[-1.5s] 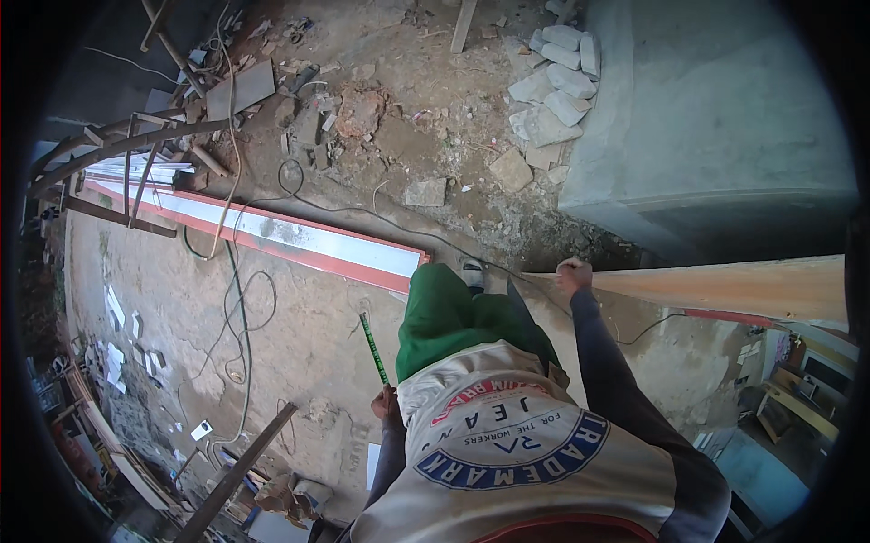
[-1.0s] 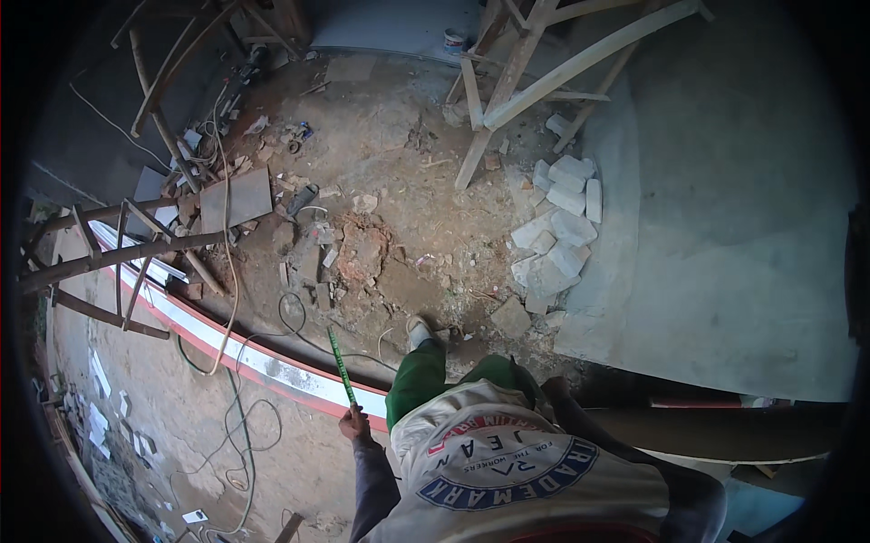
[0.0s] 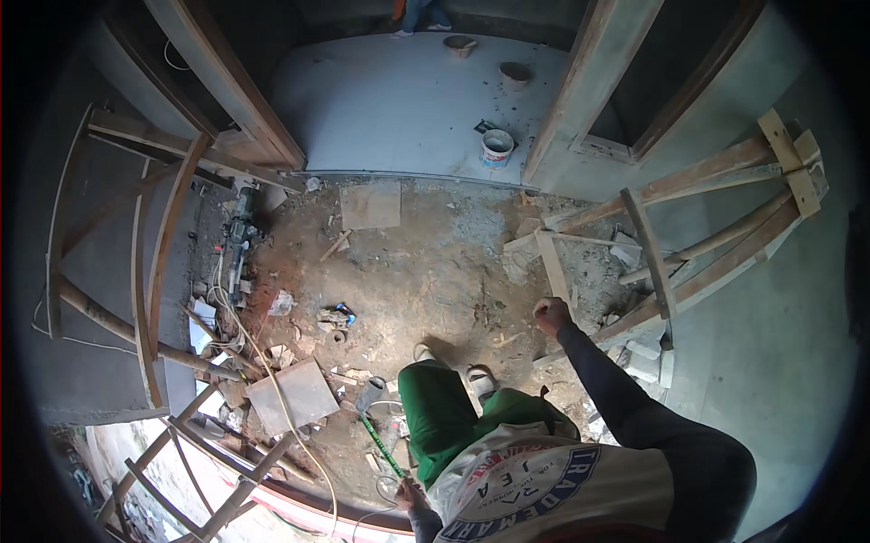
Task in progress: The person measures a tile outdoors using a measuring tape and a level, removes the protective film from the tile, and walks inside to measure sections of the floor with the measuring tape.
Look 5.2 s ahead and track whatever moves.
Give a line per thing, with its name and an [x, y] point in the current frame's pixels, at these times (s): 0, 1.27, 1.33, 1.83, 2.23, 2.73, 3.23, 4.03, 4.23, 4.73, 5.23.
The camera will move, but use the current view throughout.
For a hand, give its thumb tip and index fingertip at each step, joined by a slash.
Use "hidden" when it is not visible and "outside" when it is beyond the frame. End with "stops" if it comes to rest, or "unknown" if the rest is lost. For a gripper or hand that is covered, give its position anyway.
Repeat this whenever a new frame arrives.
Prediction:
green measuring tape strip: [385, 452] [310, 176] [321, 164] [365, 63] [403, 37] [444, 3] [471, 4] outside outside outside outside
left hand: [400, 477]/[412, 481] [309, 197]/[310, 199] [314, 185]/[315, 188] [364, 72]/[365, 75] [400, 41]/[400, 45] [442, 4]/[444, 7] [469, 4]/[470, 6] outside outside outside outside
right hand: [537, 314]/[535, 315] [465, 196]/[465, 200] [468, 169]/[467, 171] [490, 118]/[490, 117] [486, 91]/[484, 93] [524, 49]/[523, 50] [532, 49]/[531, 49] [534, 23]/[535, 23] [531, 25]/[532, 25] [531, 28]/[532, 30] [612, 19]/[614, 21]

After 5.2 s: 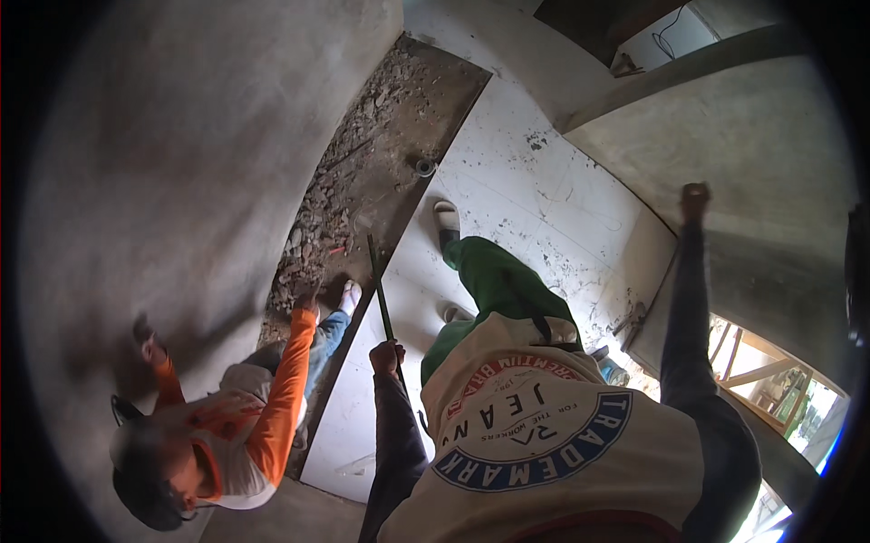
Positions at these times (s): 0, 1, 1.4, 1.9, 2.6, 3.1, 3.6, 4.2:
green measuring tape strip: [387, 326] [373, 81] [379, 67] [422, 20] [517, 7] [577, 3] outside outside
left hand: [393, 339]/[397, 339] [358, 93]/[361, 98] [353, 75]/[356, 80] [399, 27]/[393, 33] outside outside outside outside
right hand: [682, 190]/[685, 188] [519, 239]/[517, 244] [473, 181]/[470, 191] [485, 151]/[479, 153] [504, 114]/[498, 115] [510, 47]/[503, 51] [432, 58]/[423, 64] [604, 33]/[603, 38]

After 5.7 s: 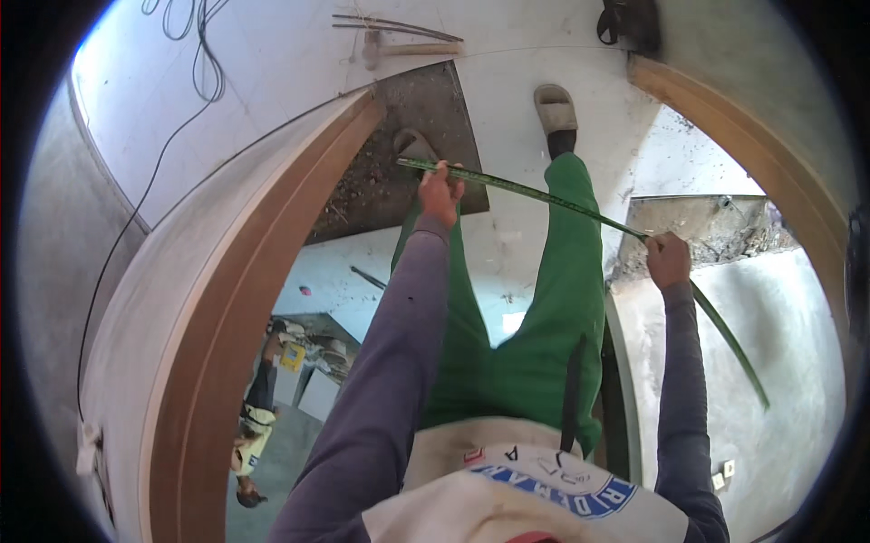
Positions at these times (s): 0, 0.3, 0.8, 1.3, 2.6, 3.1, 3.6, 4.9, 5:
green measuring tape strip: [585, 212] [564, 140] [520, 79] [511, 72] [521, 88] [554, 237] [581, 349] hidden hidden
left hand: [438, 163]/[444, 160] [449, 117]/[452, 116] [409, 87]/[413, 88] [408, 89]/[414, 89] [421, 98]/[424, 98] [426, 192]/[431, 195] [391, 284]/[391, 269] [754, 213]/[750, 207] [757, 217]/[753, 212]
right hand: [649, 237]/[651, 242] [603, 188]/[604, 196] [551, 109]/[556, 115] [541, 106]/[546, 113] [553, 126]/[560, 135] [593, 269]/[593, 276] [582, 362]/[575, 367] [614, 346]/[606, 350] [629, 344]/[622, 348]

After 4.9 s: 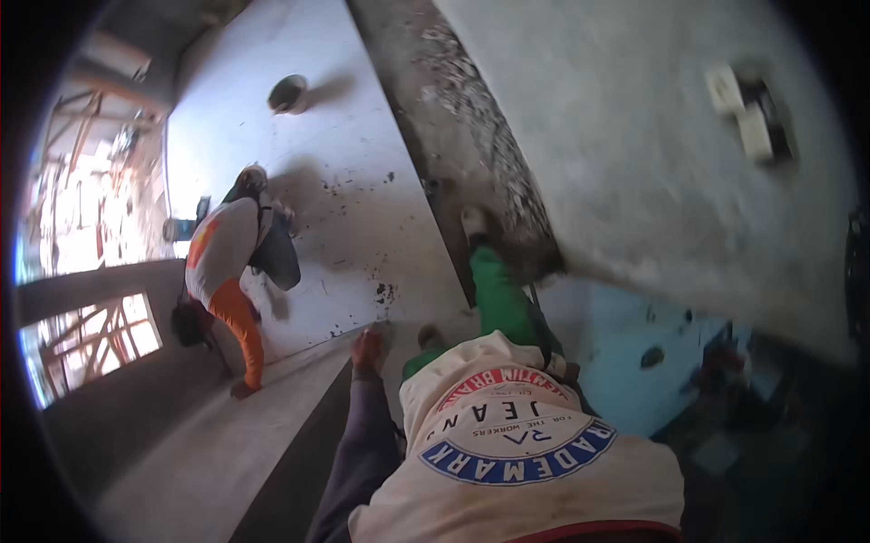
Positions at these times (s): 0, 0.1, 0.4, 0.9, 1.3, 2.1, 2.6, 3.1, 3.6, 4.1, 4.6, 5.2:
green measuring tape strip: hidden hidden [519, 138] [498, 92] [434, 18] outside [226, 30] [153, 93] [107, 162] [108, 208] [103, 227] [133, 108]
left hand: [380, 339]/[381, 337] [382, 320]/[384, 319] [430, 243]/[434, 246] [389, 182]/[385, 182] [318, 16]/[324, 25] [259, 54]/[266, 56] [180, 106]/[183, 102] [143, 151]/[145, 151] [136, 167]/[139, 167] [77, 244]/[81, 244] [126, 140]/[127, 141] [133, 115]/[136, 114]
right hand: [555, 370]/[560, 375] [561, 343]/[567, 348] [562, 166]/[563, 174] [534, 114]/[538, 115] [470, 32]/[476, 33] outside [242, 7]/[246, 5] [162, 70]/[164, 69] [111, 136]/[114, 135] [106, 163]/[108, 160] [89, 231]/[88, 230] [109, 147]/[109, 149]

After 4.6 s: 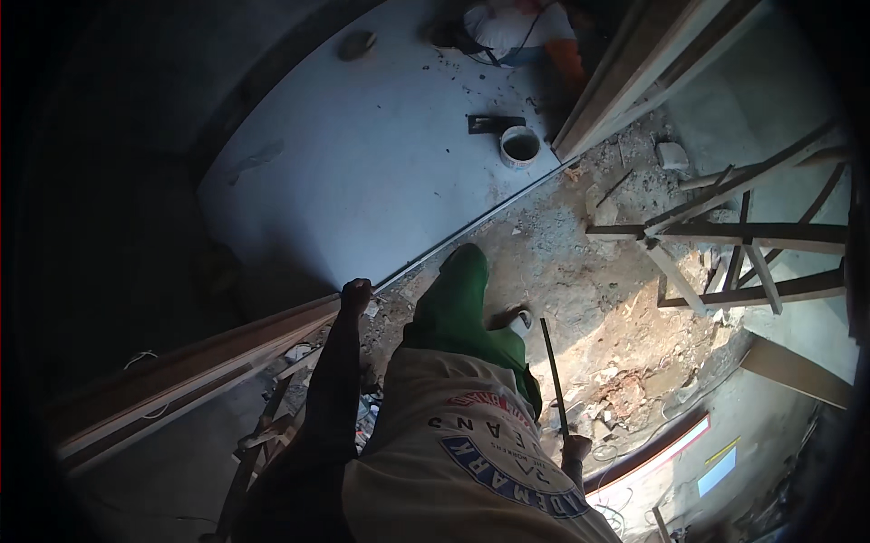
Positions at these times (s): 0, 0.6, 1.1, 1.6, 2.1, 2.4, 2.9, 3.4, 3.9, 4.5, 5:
green measuring tape strip: [557, 387] [311, 96] [178, 51] [183, 80] [216, 75] [207, 76] [243, 85] [277, 85] stops
left hand: [368, 281]/[373, 288] [319, 236]/[318, 231] [193, 77]/[201, 75] [182, 119]/[188, 122] [208, 124]/[212, 126] [200, 117]/[202, 120] [238, 110]/[240, 111] [283, 105]/[285, 107] stops
right hand: [570, 436]/[567, 443] [367, 131]/[371, 137] [171, 55]/[173, 55] [181, 64]/[182, 66] [212, 73]/[215, 74] [208, 59]/[210, 60] [244, 73]/[246, 73] [271, 67]/[273, 66] [269, 68]/[271, 67] [270, 68]/[272, 66] [266, 49]/[268, 44]

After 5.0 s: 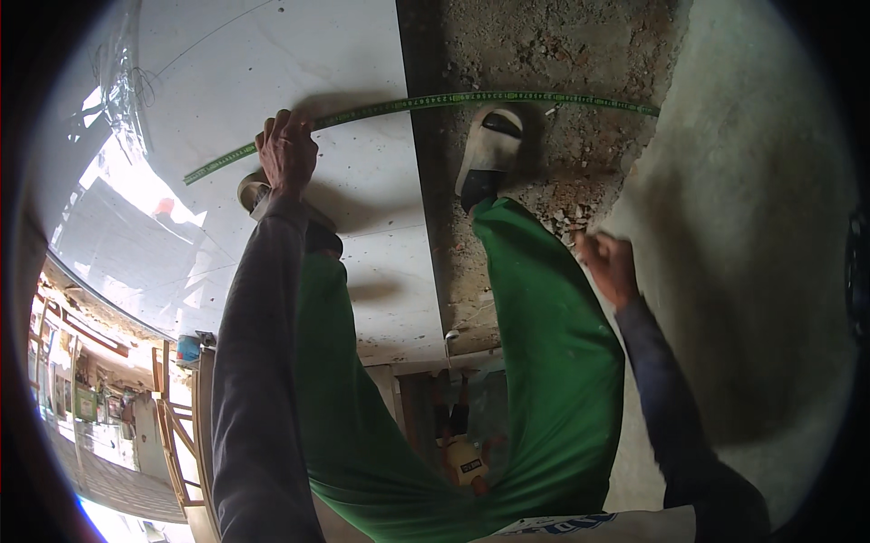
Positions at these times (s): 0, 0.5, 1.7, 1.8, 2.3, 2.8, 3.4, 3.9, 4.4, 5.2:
green measuring tape strip: [419, 102] [434, 97] [429, 98] [440, 99] [464, 94] [442, 100] [433, 100] [435, 100] [448, 93] [475, 95]
left hand: [307, 125]/[306, 116] [311, 120]/[311, 111] [287, 125]/[294, 114] [299, 123]/[301, 118] [300, 118]/[299, 112] [307, 119]/[306, 112] [301, 124]/[302, 113] [302, 124]/[304, 113] [300, 115]/[302, 105] [293, 124]/[293, 113]
right hand: [580, 238]/[586, 252] [608, 337]/[607, 329] [593, 329]/[590, 327] [598, 296]/[595, 303] [608, 97]/[594, 101] [606, 103]/[601, 106] [603, 102]/[599, 105] [603, 103]/[598, 105] [613, 102]/[607, 104] [600, 98]/[596, 102]

